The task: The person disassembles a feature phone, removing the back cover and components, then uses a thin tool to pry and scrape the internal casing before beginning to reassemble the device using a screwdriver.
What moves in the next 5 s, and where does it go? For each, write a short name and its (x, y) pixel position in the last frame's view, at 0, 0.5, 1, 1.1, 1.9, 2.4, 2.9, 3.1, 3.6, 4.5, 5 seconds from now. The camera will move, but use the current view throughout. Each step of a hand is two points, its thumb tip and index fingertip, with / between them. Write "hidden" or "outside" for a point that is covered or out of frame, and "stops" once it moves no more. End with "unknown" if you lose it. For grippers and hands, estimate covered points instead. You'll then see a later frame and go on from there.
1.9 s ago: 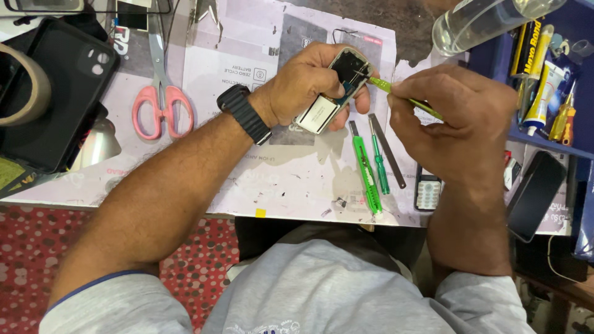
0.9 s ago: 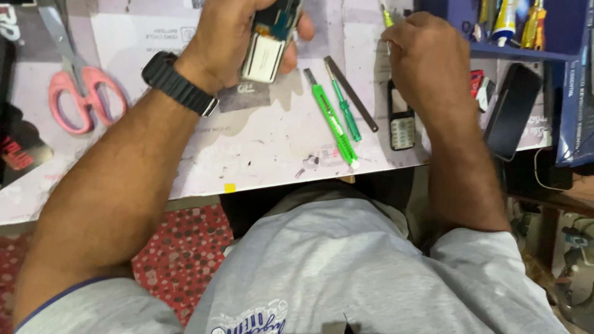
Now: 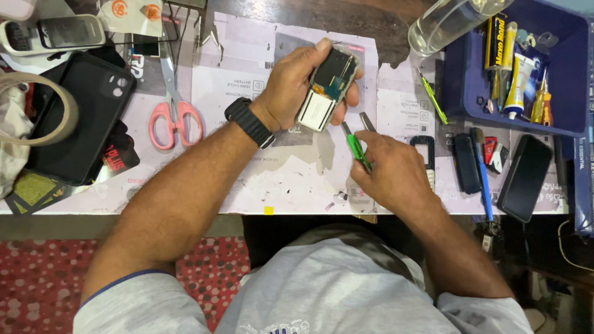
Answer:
opened feature phone body: (329, 87) (332, 92) (333, 94) (331, 95) (321, 95) (329, 94) (331, 98) (330, 99) (330, 100) (321, 100) (322, 100)
thin dark metal blade: (368, 125) (368, 125) (368, 125) (368, 125) (368, 125) (373, 138) (449, 78) (423, 77) (399, 83) (398, 84) (364, 83)
left hand: (322, 38)/(357, 75) (330, 45)/(365, 82) (332, 49)/(364, 83) (330, 48)/(364, 83) (322, 58)/(345, 83) (327, 50)/(358, 83) (331, 62)/(365, 87) (331, 61)/(366, 87) (332, 62)/(365, 88) (327, 65)/(347, 96) (328, 64)/(345, 96)
right hand: (356, 165)/(359, 135) (356, 165)/(358, 138) (356, 164)/(357, 137) (356, 164)/(356, 138) (380, 152)/(384, 134) (387, 157)/(382, 142) (415, 88)/(429, 78) (392, 75)/(413, 67) (379, 81)/(386, 74) (375, 83)/(385, 75) (368, 89)/(375, 83)

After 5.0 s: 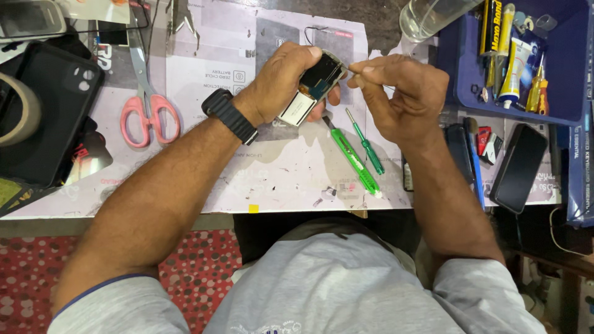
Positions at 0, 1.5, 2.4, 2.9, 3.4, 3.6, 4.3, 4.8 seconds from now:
thin dark metal blade: (356, 73) (374, 121) stops
dark green tester screwdriver: (367, 145) (372, 140) (404, 55) (383, 79) (395, 55) (401, 47) (400, 38) (401, 59)
left hand: (317, 49)/(337, 84) (308, 37)/(341, 71) (312, 45)/(343, 80) (314, 47)/(341, 81) (315, 48)/(337, 87) (317, 48)/(339, 86) (322, 52)/(338, 93) (317, 50)/(341, 91)
right hand: (361, 77)/(368, 70) (378, 136)/(358, 118) (386, 62)/(410, 36) (361, 77)/(381, 63) (378, 62)/(396, 44) (384, 55)/(401, 36) (398, 42)/(403, 29) (386, 64)/(408, 45)

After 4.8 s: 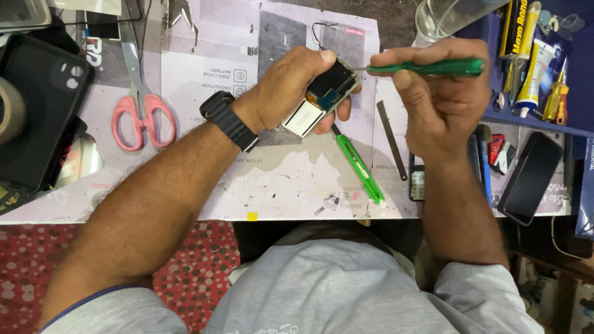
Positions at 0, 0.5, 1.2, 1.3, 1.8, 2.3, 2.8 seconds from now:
opened feature phone body: (320, 96) (329, 99) (339, 101) (339, 101) (338, 103) (316, 84) (322, 85)
dark green tester screwdriver: (422, 69) (427, 67) (411, 81) (411, 82) (411, 86) (437, 76) (372, 136)
left hand: (331, 53)/(353, 96) (329, 63)/(366, 86) (330, 98)/(376, 79) (331, 97)/(376, 81) (330, 100)/(374, 85) (312, 44)/(345, 65) (307, 31)/(349, 63)
right hand: (404, 72)/(431, 53) (405, 75)/(407, 67) (371, 83)/(369, 76) (371, 82)/(370, 76) (370, 86)/(369, 77) (410, 89)/(418, 105) (367, 157)/(379, 139)

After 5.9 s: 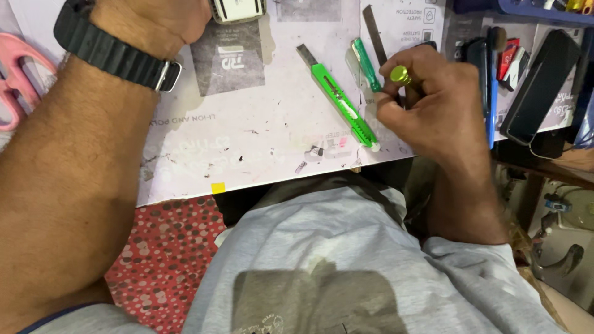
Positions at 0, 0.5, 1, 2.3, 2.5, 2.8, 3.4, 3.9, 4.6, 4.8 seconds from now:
opened feature phone body: hidden hidden (239, 1) (204, 3) outside outside (268, 12) stops
lime green precision screwdriver: (400, 78) (354, 129) (395, 103) (392, 51) (400, 36) (403, 39) outside outside outside outside
bright green utility knife: (340, 99) (329, 92) (359, 65) (290, 111) stops
right hand: (385, 91)/(391, 72) (346, 132)/(356, 107) (365, 107)/(363, 98) (383, 62)/(394, 56) (390, 50)/(403, 48) (339, 37)/outside outside (402, 20)/outside outside outside

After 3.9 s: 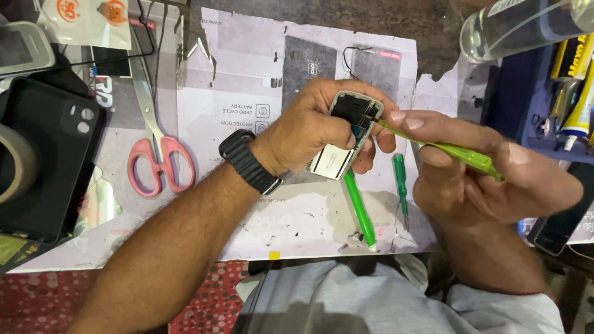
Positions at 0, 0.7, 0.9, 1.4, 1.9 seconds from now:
lime green precision screwdriver: (441, 148) (441, 152) (441, 150) (409, 140) (418, 142)
right hand: (448, 160)/(491, 130) (437, 158)/(507, 146) (441, 154)/(507, 144) (459, 149)/(413, 130) (404, 142)/(455, 136)

